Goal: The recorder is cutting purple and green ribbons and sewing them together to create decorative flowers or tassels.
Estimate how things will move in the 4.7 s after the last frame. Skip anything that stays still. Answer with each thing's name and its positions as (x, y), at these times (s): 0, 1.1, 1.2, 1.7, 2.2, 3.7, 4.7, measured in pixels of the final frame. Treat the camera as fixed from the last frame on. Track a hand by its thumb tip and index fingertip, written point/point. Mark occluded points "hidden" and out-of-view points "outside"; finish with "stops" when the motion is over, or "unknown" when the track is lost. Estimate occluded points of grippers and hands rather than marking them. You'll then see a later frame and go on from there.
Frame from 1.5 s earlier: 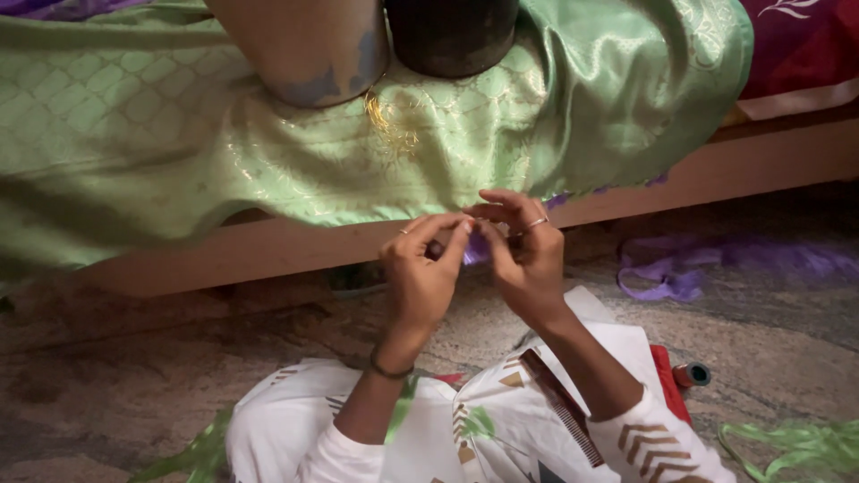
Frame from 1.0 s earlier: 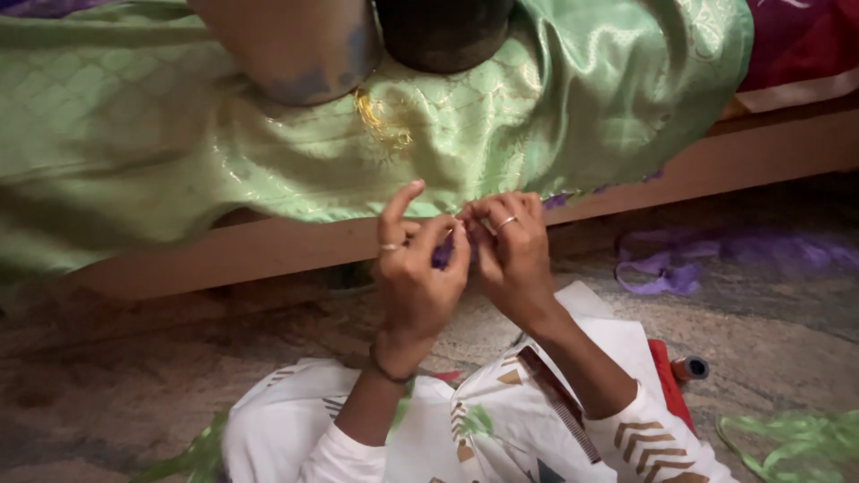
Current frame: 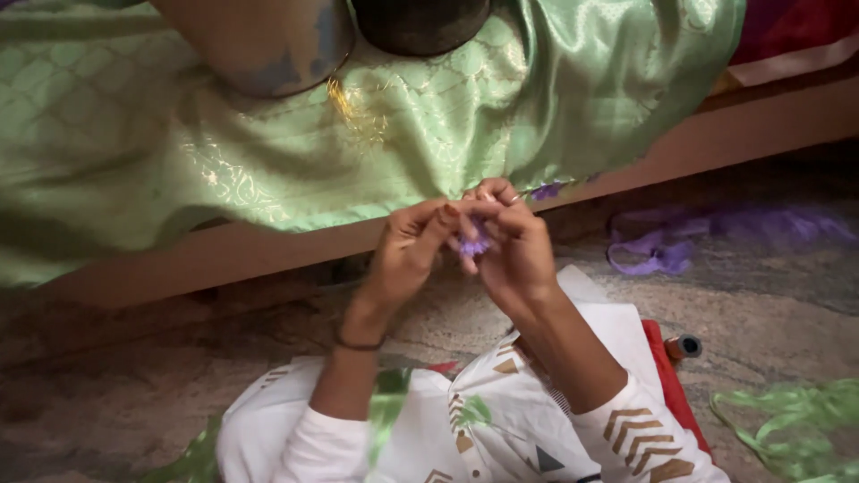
black-handled scissors: hidden outside outside (574, 373) (549, 314) (546, 295) (625, 236)
small purple tassel: (472, 241) (469, 221) (472, 220) (466, 212) (463, 215) (470, 208) (466, 227)
left hand: (446, 206)/(475, 214) (444, 205)/(435, 212) (441, 210)/(436, 215) (449, 198)/(442, 192) (432, 203)/(436, 208) (441, 208)/(443, 212) (458, 219)/(471, 221)
right hand: (488, 204)/(487, 198) outside outside (593, 420)/(593, 417) (587, 352)/(589, 379) (561, 337)/(565, 361) (638, 294)/(668, 268)

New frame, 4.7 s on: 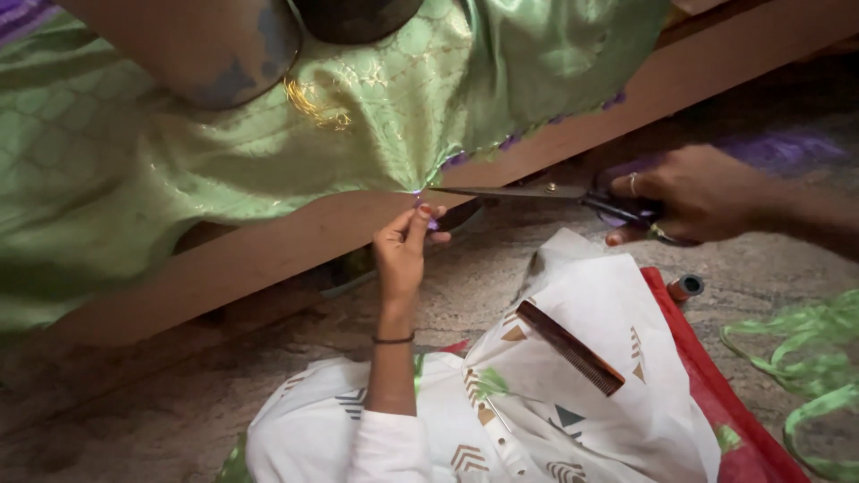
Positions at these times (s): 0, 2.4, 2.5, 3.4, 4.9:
black-handled scissors: (570, 195) (580, 460) stops
green satin cloth: (342, 134) (336, 141) (336, 141) (359, 122) (401, 110)
small purple tassel: (427, 215) (403, 209) (403, 209) (427, 195) (422, 187)
long purple thread bundle: (639, 201) (639, 201) (639, 201) hidden (679, 173)
left hand: (422, 208)/(437, 208) (394, 250)/(397, 238) (383, 240)/(385, 223) (444, 193)/(445, 185) (545, 275)/(544, 273)
right hand: (608, 250)/(636, 218) (570, 324)/(557, 294) (556, 210)/(544, 192) (689, 76)/(668, 60) (689, 176)/(685, 184)

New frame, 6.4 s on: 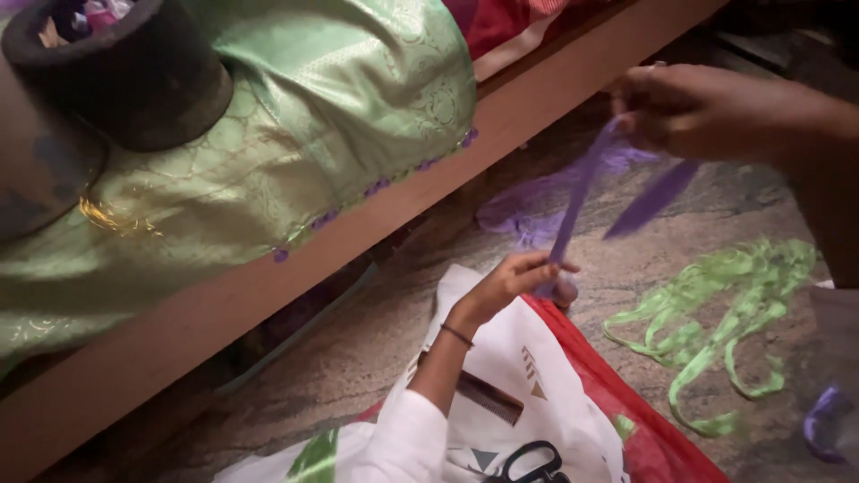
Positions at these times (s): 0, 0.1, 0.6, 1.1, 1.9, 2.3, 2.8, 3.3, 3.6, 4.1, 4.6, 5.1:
long purple thread bundle: (584, 188) (589, 200) (483, 308) (337, 406) outside (356, 444) (391, 412) (387, 405) (387, 407) (386, 410) (393, 406) (385, 408)
left hand: (551, 268)/(571, 271) (526, 277)/(541, 287) (421, 327)/(427, 344) outside (350, 434)/(344, 420) (438, 314)/(434, 311) (452, 314)/(447, 309) (461, 330)/(455, 318) (459, 329)/(453, 325) (439, 327)/(434, 323) (438, 329)/(432, 324) (434, 331)/(428, 327)
right hand: (615, 136)/(632, 135) (637, 145)/(648, 148) (539, 241)/(518, 224) (444, 342)/(445, 350) (405, 381)/(405, 388) (508, 290)/(507, 287) (511, 279)/(519, 290) (534, 305)/(532, 305) (478, 325)/(461, 312) (505, 319)/(497, 315) (513, 315)/(509, 309) (489, 320)/(493, 313)

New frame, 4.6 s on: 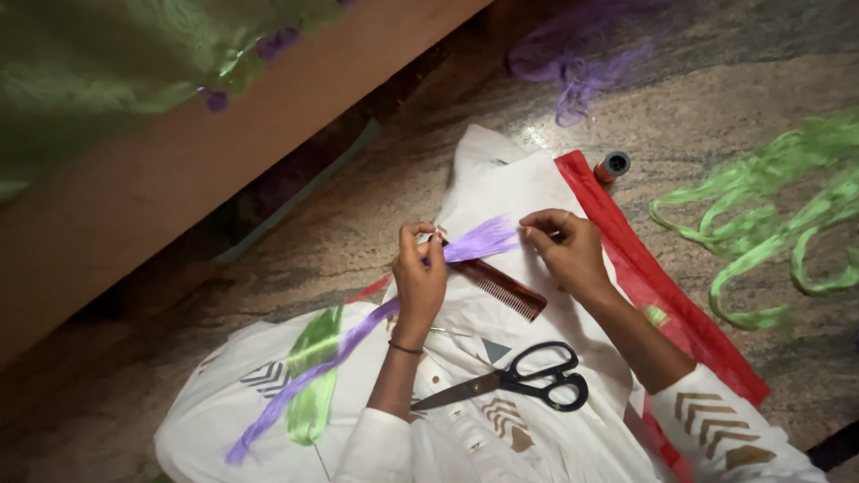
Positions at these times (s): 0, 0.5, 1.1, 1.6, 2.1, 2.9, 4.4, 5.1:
long purple thread bundle: (376, 317) (369, 317) (369, 318) (362, 322) (364, 325) (331, 354) (264, 379) (284, 351)
left hand: (437, 236)/(429, 231) (431, 238)/(424, 234) (429, 247)/(422, 243) (430, 248)/(425, 243) (435, 245)/(429, 236) (397, 266)/(403, 265) (346, 313)/(347, 300) (269, 321)/(274, 314)
right hand: (528, 228)/(525, 220) (499, 231)/(504, 223) (505, 221)/(510, 222) (486, 226)/(488, 215) (487, 217)/(477, 202) (439, 280)/(441, 287) (456, 290)/(452, 287) (452, 319)/(451, 314)

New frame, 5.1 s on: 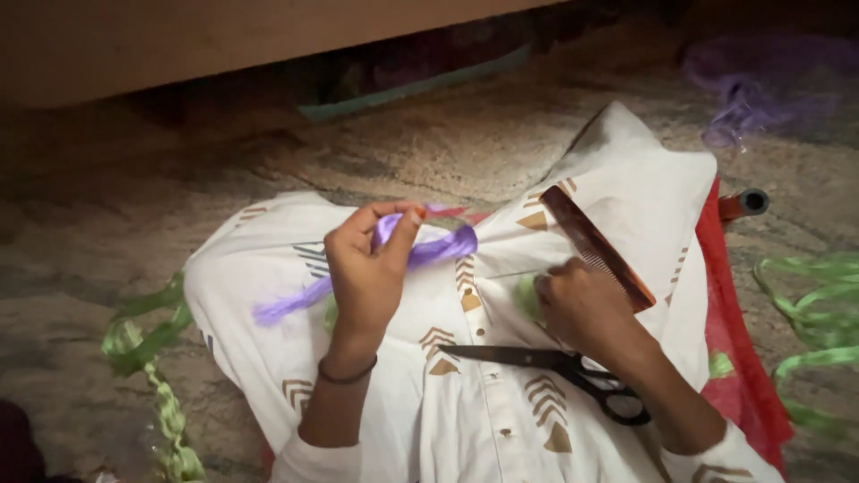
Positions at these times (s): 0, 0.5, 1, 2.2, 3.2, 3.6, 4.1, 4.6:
long purple thread bundle: (416, 251) (425, 246) (438, 240) (417, 251) (459, 266) (451, 263) (444, 254) (459, 261)
thin metal needle: hidden hidden (511, 224) (456, 232) (462, 238) (477, 232) (481, 246) (485, 244)
left hand: (417, 215)/(420, 210) (426, 218)/(429, 215) (458, 225)/(462, 222) (434, 225)/(440, 225) (446, 235)/(452, 236) (437, 223)/(461, 226) (479, 249)/(472, 234) (471, 228)/(479, 230)
right hand: (553, 298)/(551, 292) (499, 270)/(496, 262) (506, 230)/(509, 227) (469, 241)/(475, 246) (469, 242)/(461, 228) (483, 225)/(478, 227) (490, 227)/(483, 239) (489, 238)/(478, 218)

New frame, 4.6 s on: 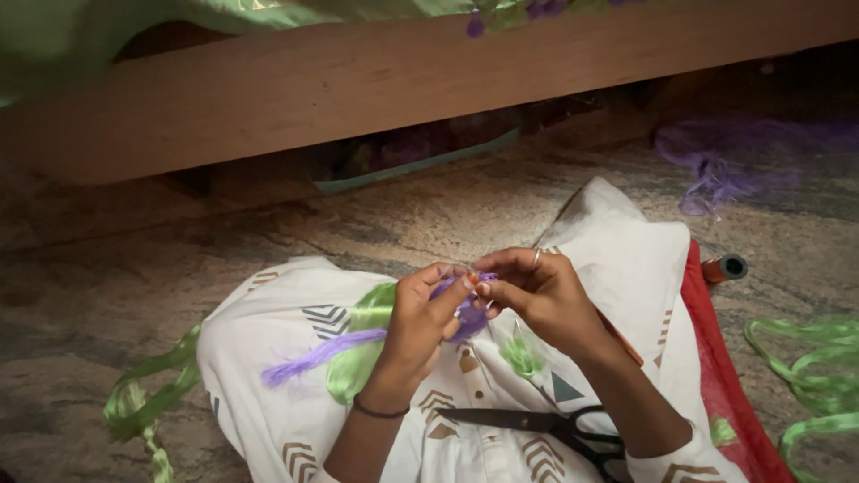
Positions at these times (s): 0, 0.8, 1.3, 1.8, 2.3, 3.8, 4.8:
long purple thread bundle: (459, 309) (460, 296) (461, 291) (456, 293) (448, 293) (449, 318) (445, 315)
left hand: (470, 278)/(477, 280) (436, 277)/(429, 251) (455, 294)/(444, 274) (435, 293)/(427, 268) (428, 287)/(419, 265) (431, 297)/(461, 242) (430, 280)/(450, 245)
right hand: (486, 287)/(476, 268) (510, 285)/(505, 277) (476, 298)/(464, 302) (477, 303)/(467, 305) (466, 303)/(453, 308) (488, 321)/(472, 294) (483, 298)/(475, 303)

